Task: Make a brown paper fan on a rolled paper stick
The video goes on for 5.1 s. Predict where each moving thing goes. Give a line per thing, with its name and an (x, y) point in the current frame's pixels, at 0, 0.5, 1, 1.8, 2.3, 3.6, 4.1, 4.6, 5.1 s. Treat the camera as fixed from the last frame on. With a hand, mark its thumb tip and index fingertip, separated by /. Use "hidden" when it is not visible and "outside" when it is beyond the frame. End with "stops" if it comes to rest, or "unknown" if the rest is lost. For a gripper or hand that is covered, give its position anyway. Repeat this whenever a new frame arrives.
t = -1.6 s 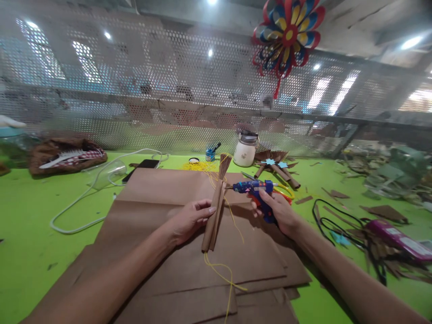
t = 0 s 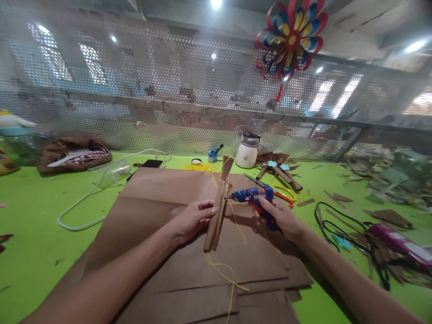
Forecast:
blue hot glue gun: (257, 196) (257, 193) (258, 198) (256, 197) (257, 194) (254, 198) (253, 207) (254, 199) (253, 208)
right hand: (260, 200)/(255, 215) (259, 196)/(252, 206) (259, 202)/(255, 214) (259, 200)/(249, 209) (259, 197)/(250, 204) (257, 201)/(249, 210) (256, 212)/(249, 222) (256, 204)/(248, 212) (256, 213)/(253, 227)

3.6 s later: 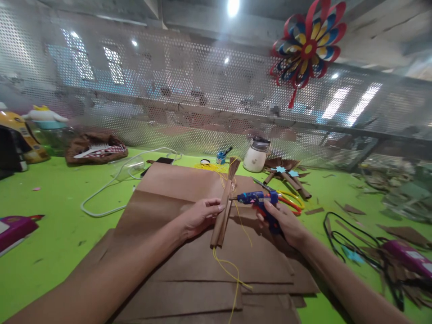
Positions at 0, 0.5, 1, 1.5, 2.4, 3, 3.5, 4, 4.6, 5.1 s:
blue hot glue gun: (262, 200) (260, 209) (262, 201) (260, 210) (260, 213) (260, 212) stops
right hand: (265, 204)/(256, 211) (264, 213)/(256, 223) (264, 206)/(255, 213) (264, 215)/(260, 228) (264, 221)/(264, 233) (263, 219)/(262, 233) (264, 216)/(263, 229) (264, 217)/(266, 233) (265, 216)/(261, 227) (264, 215)/(263, 229)

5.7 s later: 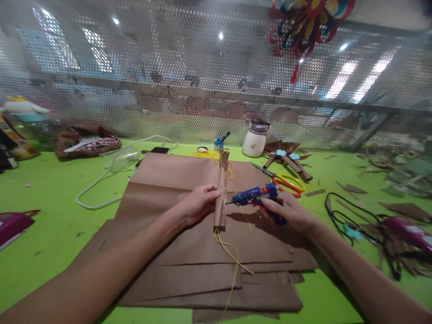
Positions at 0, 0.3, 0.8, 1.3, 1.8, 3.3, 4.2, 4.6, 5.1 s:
blue hot glue gun: (259, 195) (259, 200) (258, 196) (259, 203) (260, 196) (260, 203) (259, 206) (257, 198) (257, 203)
right hand: (262, 202)/(266, 217) (262, 207)/(269, 221) (261, 203)/(262, 217) (264, 212)/(267, 223) (263, 203)/(265, 217) (262, 210)/(271, 223) (263, 215)/(270, 226) (261, 205)/(256, 213) (262, 211)/(259, 221)

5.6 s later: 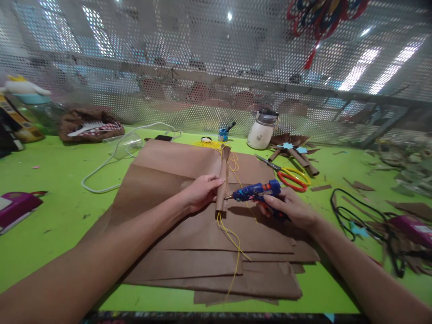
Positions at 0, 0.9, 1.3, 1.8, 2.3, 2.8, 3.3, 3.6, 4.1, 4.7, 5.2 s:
folded brown paper fan with rolled handles and yellow string: (223, 181) (222, 180) (222, 181) (224, 181) (228, 180) (228, 181) (226, 181) (224, 178) (220, 169) (215, 168) (218, 174)
blue hot glue gun: (261, 191) (262, 193) (266, 190) (264, 181) (268, 174) (269, 170) (270, 168) (251, 164) (256, 169) stops
left hand: (227, 181)/(225, 183) (226, 181)/(223, 182) (225, 181)/(224, 182) (227, 182)/(225, 185) (229, 185)/(228, 187) (229, 185)/(227, 187) (227, 183)/(225, 185) (228, 185)/(225, 184) (225, 177)/(224, 175) (226, 177)/(225, 174) (220, 173)/(222, 172)
right hand: (265, 199)/(261, 209) (266, 201)/(264, 213) (271, 198)/(263, 207) (266, 186)/(259, 194) (267, 179)/(261, 188) (270, 174)/(262, 180) (263, 173)/(264, 172) (257, 174)/(253, 166) (230, 189)/(228, 192) (227, 194)/(222, 195) (233, 198)/(229, 205)

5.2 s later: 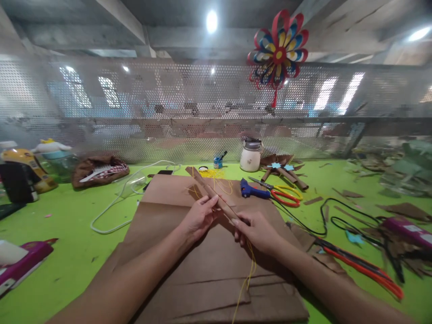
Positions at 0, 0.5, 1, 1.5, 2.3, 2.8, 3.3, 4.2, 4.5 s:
folded brown paper fan with rolled handles and yellow string: (217, 200) (218, 200) (217, 199) (219, 202) (224, 209) (216, 204) (213, 201) (217, 202) (221, 200)
right hand: (232, 221)/(230, 229) (230, 224)/(227, 221) (236, 226)/(233, 223) (229, 226)/(234, 224) (229, 224)/(227, 226) (231, 230)/(228, 218) (229, 232)/(228, 222) (224, 238)/(223, 236) (223, 239)/(223, 234)

